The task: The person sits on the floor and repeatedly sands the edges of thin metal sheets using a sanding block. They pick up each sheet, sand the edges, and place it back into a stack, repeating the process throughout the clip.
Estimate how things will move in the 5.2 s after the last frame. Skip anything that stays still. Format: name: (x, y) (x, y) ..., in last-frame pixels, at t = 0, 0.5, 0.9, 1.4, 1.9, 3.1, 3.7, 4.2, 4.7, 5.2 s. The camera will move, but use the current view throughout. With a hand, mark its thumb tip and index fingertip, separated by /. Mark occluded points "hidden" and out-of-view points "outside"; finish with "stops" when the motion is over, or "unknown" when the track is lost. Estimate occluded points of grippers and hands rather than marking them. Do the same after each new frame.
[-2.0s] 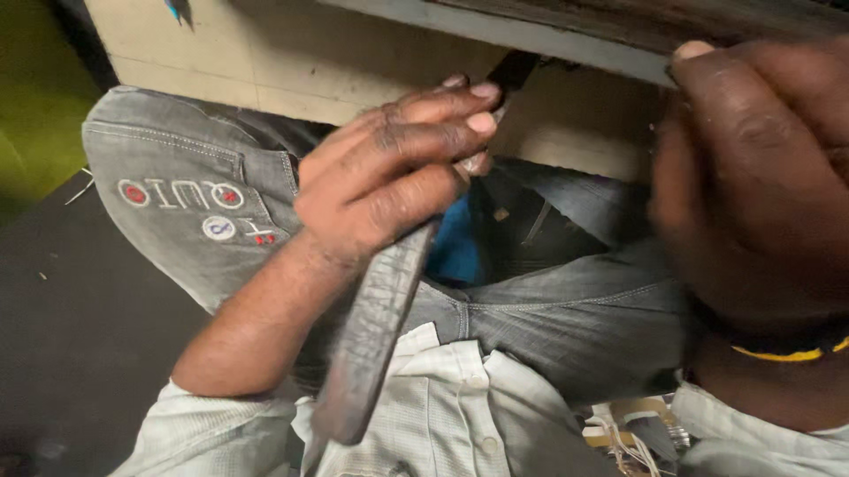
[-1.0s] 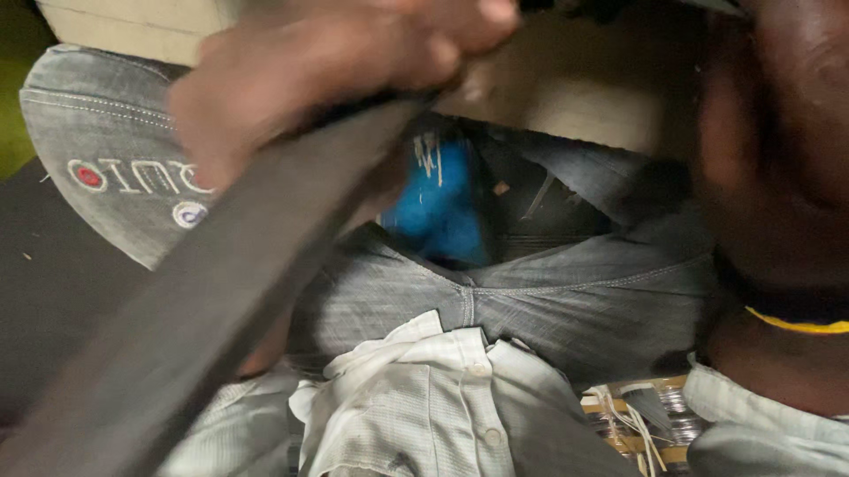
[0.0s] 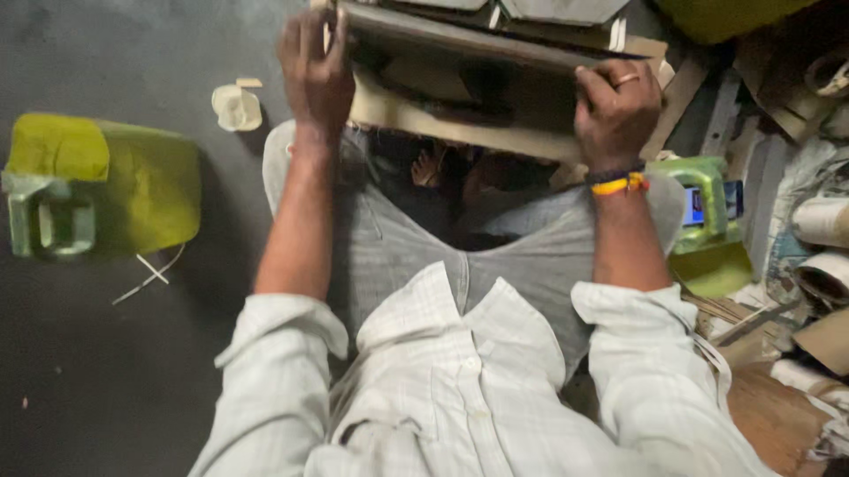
thin grey notched metal sheet: hidden hidden hidden hidden hidden outside outside (545, 99) (545, 79) (545, 117)
left hand: (337, 46)/(349, 14) (341, 29)/(346, 13) (348, 34)/(350, 19) (353, 31)/(356, 12) (379, 29)/(357, 5) outside outside (473, 123)/(511, 89) (485, 97)/(556, 59) (551, 116)/(599, 109)
right hand: (586, 84)/(582, 80) (590, 87)/(583, 76) (581, 78)/(580, 84) (583, 78)/(580, 77) (569, 72)/(590, 64) (581, 81)/(596, 49) (592, 81)/(607, 51) (662, 81)/(637, 77) (605, 102)/(642, 102) (601, 114)/(620, 114)

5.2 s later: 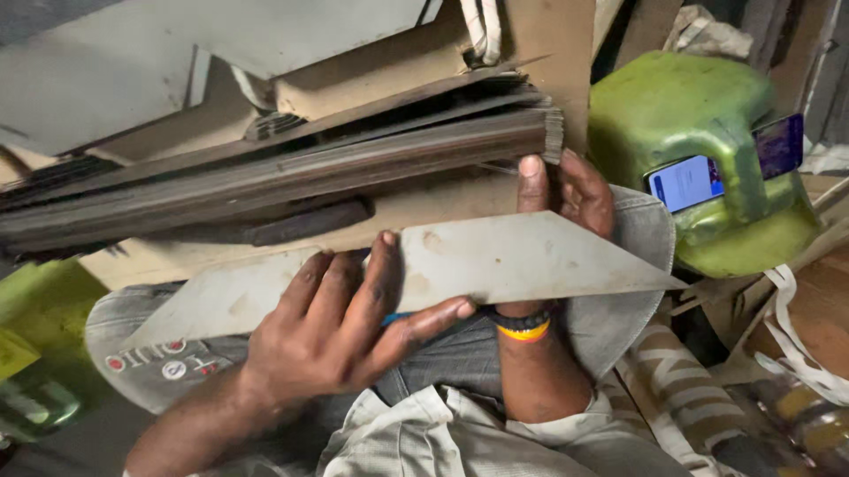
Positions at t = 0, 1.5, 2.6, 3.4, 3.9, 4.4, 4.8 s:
long dark flat metal tool: (276, 229) (276, 229) (276, 229) (276, 229) (276, 229) (158, 377) (106, 368)
thin grey notched metal sheet: (409, 272) (414, 230) (336, 196) (306, 199) (289, 201) (264, 215) (263, 214)
left hand: (405, 297)/(472, 294) (416, 267)/(461, 243) (267, 221)/(283, 173) (196, 245)/(200, 237) (294, 281)/(296, 250) (216, 326)/(191, 320) (228, 280)/(200, 273)
right hand: (528, 171)/(562, 162) (525, 209)/(553, 183) (617, 147)/(611, 126) (608, 206)/(603, 210) (416, 225)/(418, 223) (439, 222)/(427, 216) (421, 217)/(395, 208)

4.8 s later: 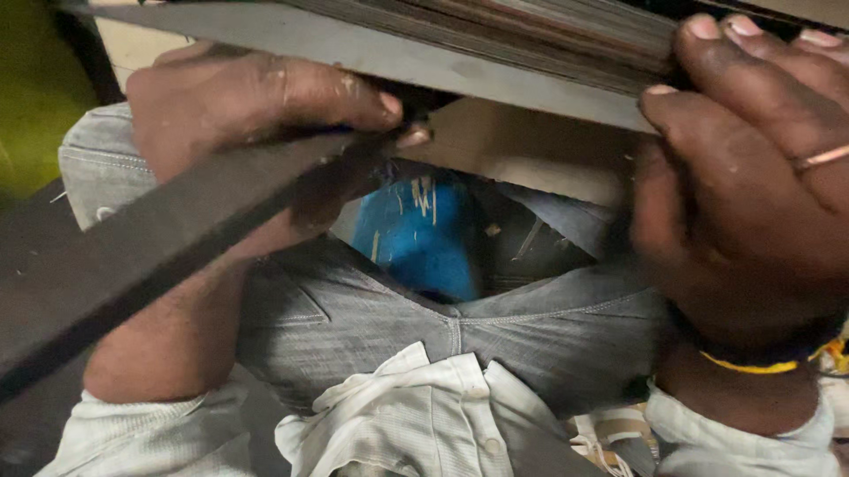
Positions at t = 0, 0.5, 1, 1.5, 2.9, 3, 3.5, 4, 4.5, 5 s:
long dark flat metal tool: (186, 238) (235, 275) (375, 305) (329, 311) (421, 241) stops
thin grey notched metal sheet: (411, 64) (410, 70) (409, 73) (552, 46) hidden hidden hidden hidden hidden hidden
left hand: (395, 145)/(370, 118) (407, 142)/(404, 122) (428, 204)/(420, 191) (423, 189)/(417, 170) (272, 170)/(299, 140) (273, 164)/(307, 132) (261, 161)/(304, 132) (264, 123)/(270, 93) (454, 67)/outside outside
right hand: (685, 138)/(680, 114) (673, 139)/(654, 98) (679, 157)/(658, 110) (696, 156)/(663, 109) (654, 187)/(798, 135) (644, 186)/(790, 147) (649, 194)/(784, 149) (645, 205)/(792, 204) (757, 251)/outside (823, 304)/outside

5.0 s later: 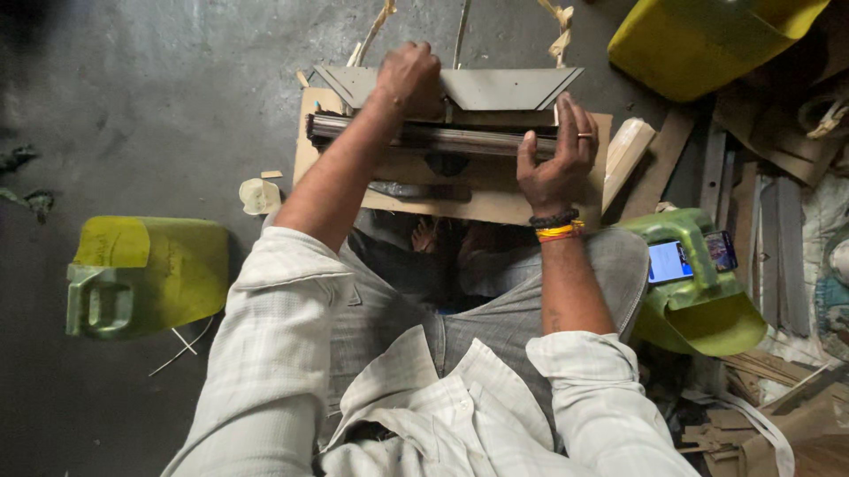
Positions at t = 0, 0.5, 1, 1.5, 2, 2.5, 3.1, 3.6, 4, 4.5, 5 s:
thin grey notched metal sheet: (451, 83) (444, 81) (442, 74) (446, 70) (439, 78) (440, 74) (458, 110) (428, 171) (395, 229) (368, 232) (392, 200)
left hand: (432, 98)/(423, 77) (432, 100)/(421, 76) (438, 103)/(427, 45) (427, 87)/(422, 55) (426, 86)/(417, 60) (435, 98)/(417, 56) (460, 128)/(466, 76) (368, 211)/(377, 152) (351, 253)/(348, 199) (324, 257)/(255, 211) (285, 194)/(292, 179)
right hand: (531, 133)/(563, 92) (543, 127)/(573, 95) (561, 123)/(587, 98) (569, 122)/(593, 97) (593, 118)/(612, 96) (593, 116)/(612, 94) (500, 155)/(562, 104) (470, 201)/(478, 167) (430, 249)/(418, 219) (392, 244)/(380, 225) (386, 214)/(384, 201)

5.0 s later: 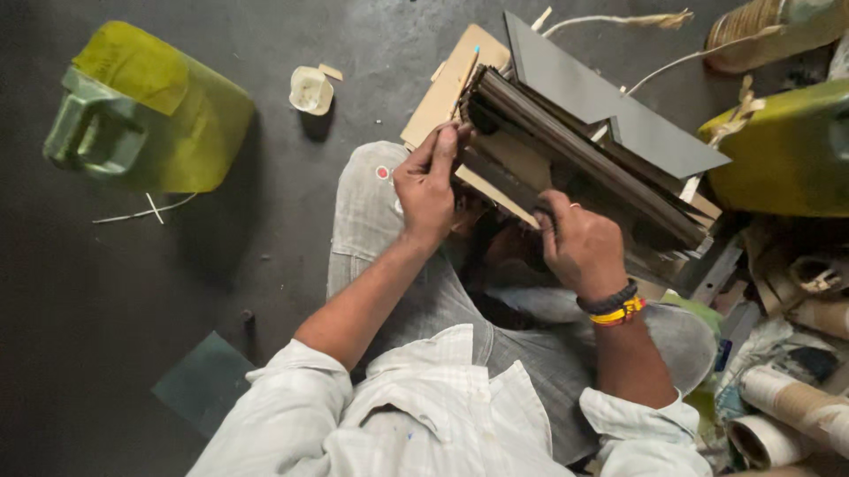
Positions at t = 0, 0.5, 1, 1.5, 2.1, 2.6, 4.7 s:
thin grey notched metal sheet: (531, 196) (576, 116) (576, 140) (577, 136) (574, 132) (557, 123) hidden
left hand: (446, 134)/(455, 120) (491, 98)/(454, 71) (493, 90)/(477, 61) (496, 89)/(479, 71) (498, 89)/(483, 65) (494, 106)/(488, 61) (440, 94)/(446, 98)
right hand: (537, 215)/(542, 201) (597, 151)/(606, 147) (593, 175)/(598, 170) (592, 181)/(599, 176) (596, 164)/(602, 165) (592, 160)/(601, 160) (659, 229)/(657, 210)

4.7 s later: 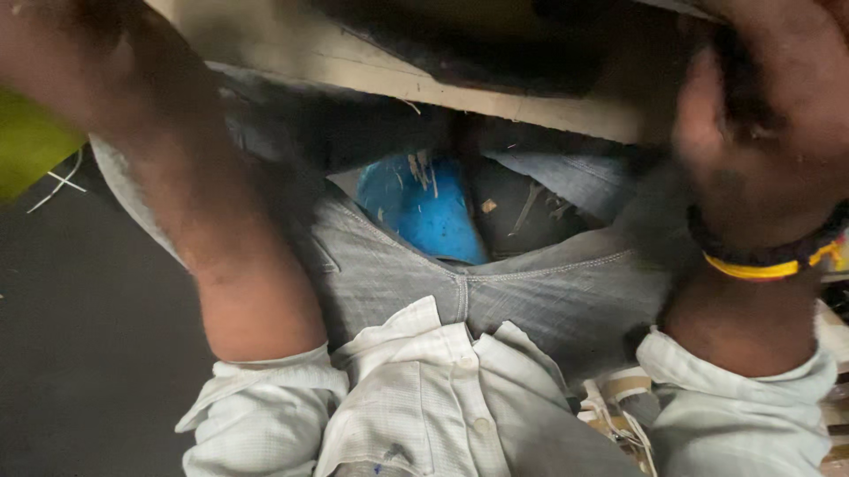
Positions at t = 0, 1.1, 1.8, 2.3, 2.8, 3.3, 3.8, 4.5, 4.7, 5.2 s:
long dark flat metal tool: (471, 61) (294, 231) (190, 139) (199, 154) (202, 154) (211, 151) (215, 148) (219, 144) (215, 143) (258, 119)
thin grey notched metal sheet: hidden outside (428, 22) (431, 40) (433, 44) (435, 46) (436, 54) (437, 55) (434, 51) (443, 68)
left hand: outside (315, 131)/(307, 109) (417, 65)/(402, 21) (428, 69)/(412, 42) (426, 61)/(412, 42) (428, 55)/(411, 40) (431, 61)/(403, 53) (421, 44)/(400, 46) (427, 47)/(411, 46) (445, 36)/(423, 39)
right hand: (710, 99)/(702, 71) (719, 65)/(727, 33) (706, 84)/(703, 52) (703, 89)/(705, 46) (711, 93)/(711, 50) (721, 92)/(710, 48) (705, 109)/(698, 72) (709, 104)/(694, 72) (702, 114)/(693, 91) (683, 205)/(696, 109)

